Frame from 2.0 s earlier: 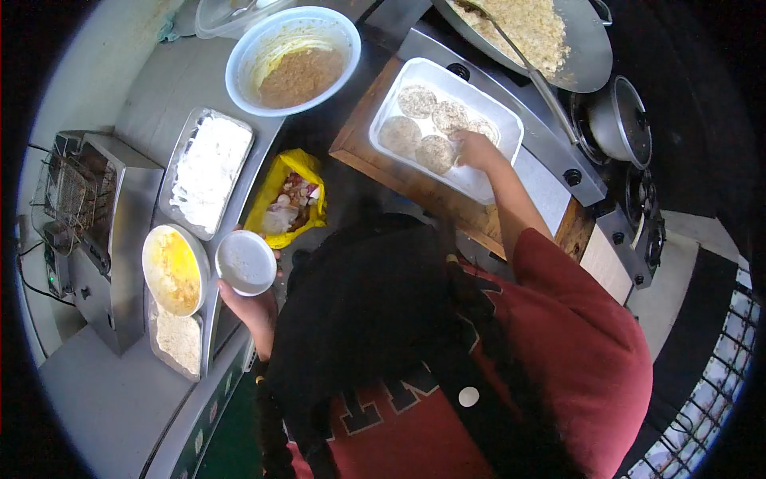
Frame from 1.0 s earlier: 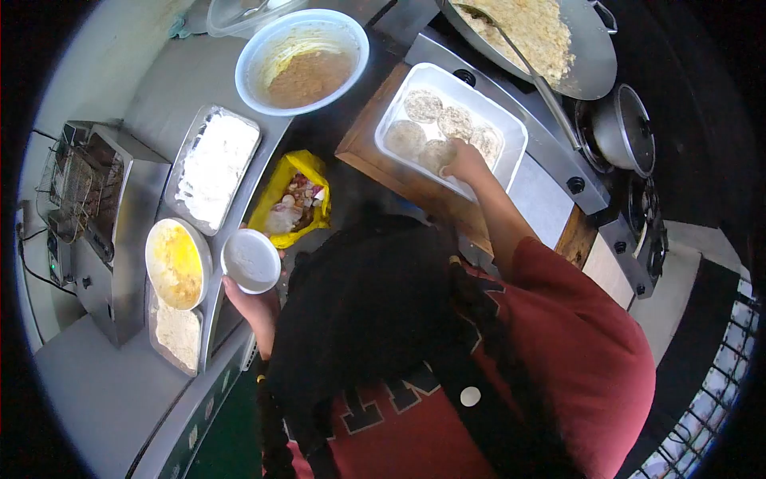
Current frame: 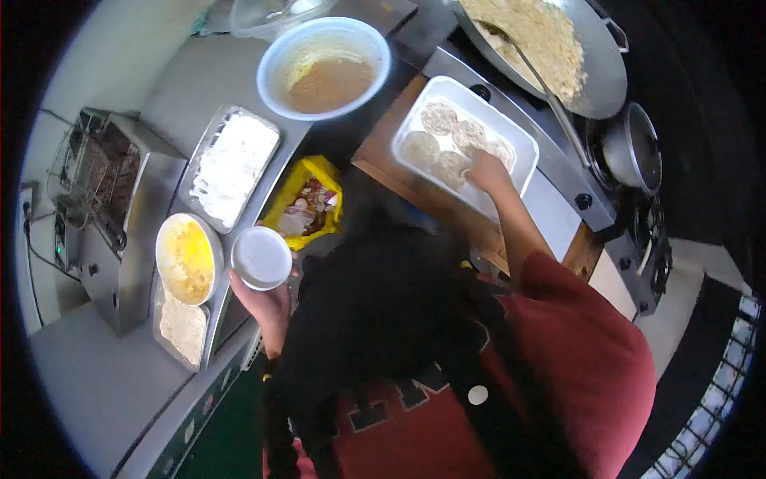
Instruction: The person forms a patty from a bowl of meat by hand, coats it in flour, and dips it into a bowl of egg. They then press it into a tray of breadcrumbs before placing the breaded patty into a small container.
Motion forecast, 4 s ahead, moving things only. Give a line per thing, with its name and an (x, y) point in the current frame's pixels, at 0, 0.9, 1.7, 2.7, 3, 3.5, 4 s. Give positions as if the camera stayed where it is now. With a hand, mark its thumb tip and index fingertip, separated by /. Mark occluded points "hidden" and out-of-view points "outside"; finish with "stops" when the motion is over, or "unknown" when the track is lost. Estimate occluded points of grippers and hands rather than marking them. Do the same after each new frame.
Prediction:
small white round container: (261, 257) (176, 330) (179, 274) (179, 269) (178, 270) (179, 268) hidden
light blue bowl of meat mixture: (323, 68) (323, 68) (323, 68) (323, 68) (323, 68) (311, 81) (326, 80)
left hand: (227, 263)/(257, 227) (156, 334)/(170, 307) (158, 287)/(171, 251) stops
right hand: (464, 174)/(468, 153) (245, 158)/(243, 149) (293, 97)/(285, 85) (301, 56)/(292, 52) (309, 69)/(290, 68) (292, 104)/(278, 102) (290, 84)/(285, 76)

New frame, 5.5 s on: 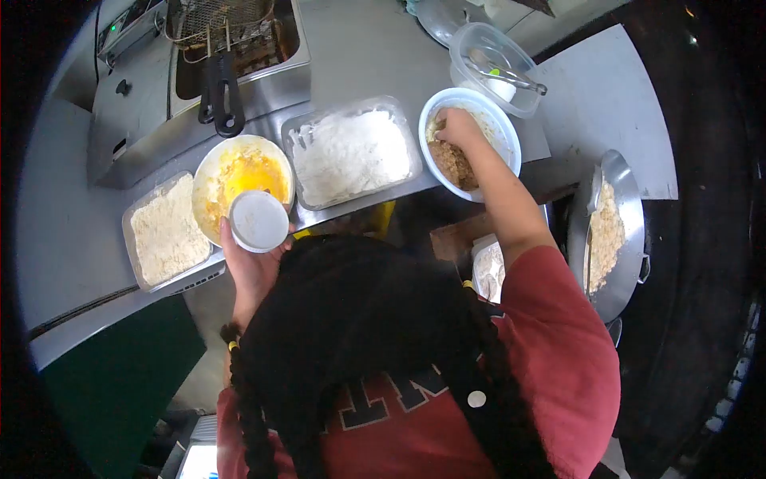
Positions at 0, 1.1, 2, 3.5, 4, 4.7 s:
small white round container: (259, 220) (238, 227) (214, 244) stops
meat patty: (439, 125) (412, 121) (343, 152) (344, 154) (337, 157) (338, 155)
left hand: (221, 213)/(263, 190) (204, 220)/(242, 199) (181, 239)/(217, 216) stops
right hand: (441, 133)/(441, 118) (416, 115)/(408, 101) (363, 143)/(344, 128) (347, 148)/(337, 143) (329, 159)/(324, 147) (350, 159)/(350, 141)

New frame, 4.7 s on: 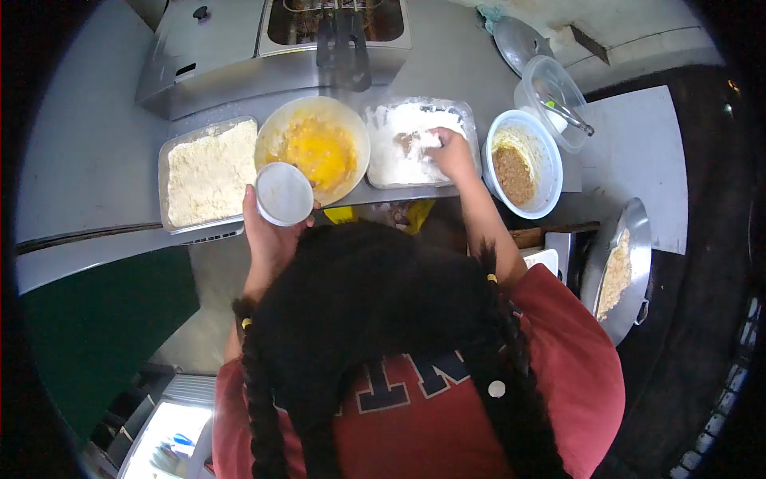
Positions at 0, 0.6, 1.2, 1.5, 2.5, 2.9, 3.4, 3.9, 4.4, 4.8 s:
small white round container: (284, 194) (281, 198) (286, 200) (291, 198) (295, 194) (293, 195) (293, 196) (291, 199) (278, 201) (256, 214)
left hand: (246, 182)/(291, 167) (245, 187)/(290, 171) (248, 189)/(293, 173) (253, 186)/(298, 171) (258, 182)/(303, 166) (256, 183)/(301, 168) (256, 184)/(301, 171) (254, 188)/(299, 173) (239, 190)/(284, 173) (220, 200)/(263, 184)
right hand: (423, 149)/(426, 133) (405, 155)/(400, 131) (414, 154)/(408, 131) (414, 162)/(403, 141) (429, 140)/(419, 133) (416, 151)/(417, 138) (430, 150)/(429, 137) (436, 143)/(425, 143) (449, 213)/(445, 223) (393, 211)/(396, 206)

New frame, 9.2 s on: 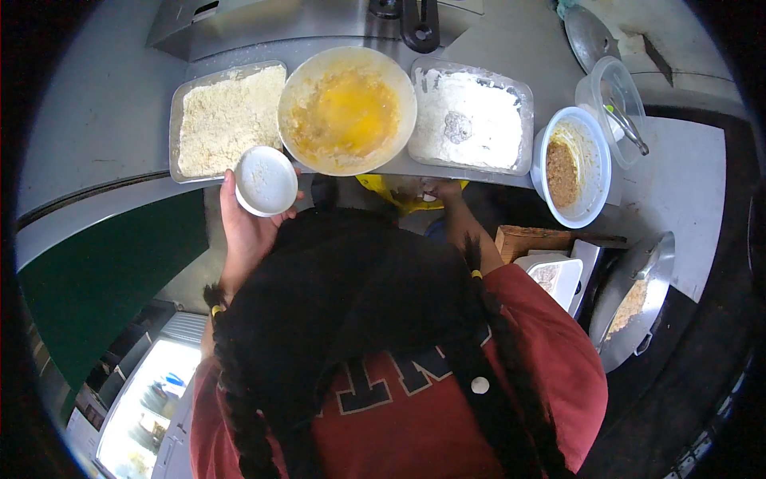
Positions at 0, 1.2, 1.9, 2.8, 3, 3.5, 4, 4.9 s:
right hand: (422, 174)/(425, 161) (435, 169)/(427, 168) (437, 166)/(430, 164) (448, 167)/(437, 162) (433, 173)/(434, 169) (427, 182)/(429, 186) (431, 182)/(427, 182) (435, 170)/(432, 162)

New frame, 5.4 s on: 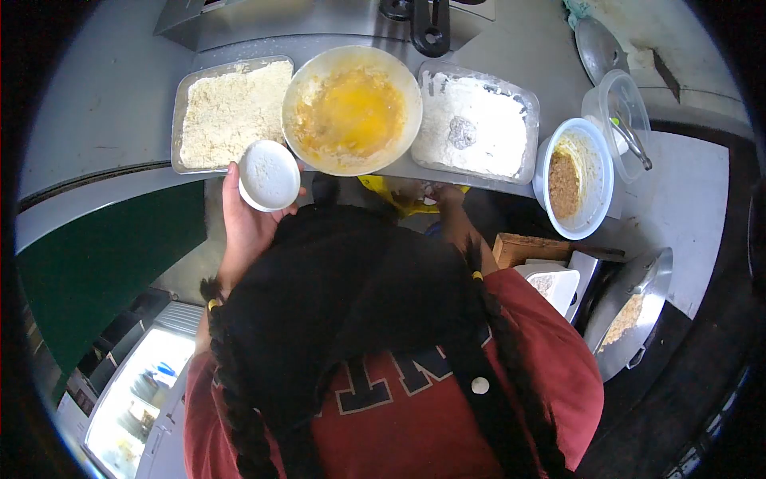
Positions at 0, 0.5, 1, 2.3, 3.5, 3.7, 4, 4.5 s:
small white round container: (268, 175) (269, 175) (268, 176) (201, 153) (215, 155) (211, 149) (191, 148) (174, 146)
meat patty: (462, 133) (462, 133) (462, 133) (466, 135) (341, 111) (339, 109) (341, 105) (352, 99)
left hand: (228, 159)/(282, 147) (230, 158)/(283, 145) (228, 159)/(280, 145) (170, 131)/(220, 124) (177, 146)/(225, 122) (172, 140)/(220, 116) (161, 135)/(203, 116) (147, 129)/(189, 116)
right hand: (433, 181)/(435, 174) (426, 200)/(431, 188) (438, 169)/(431, 166) (461, 146)/(456, 115) (341, 110)/(325, 93) (335, 118)/(321, 98) (340, 108)/(331, 85) (332, 104)/(333, 80)

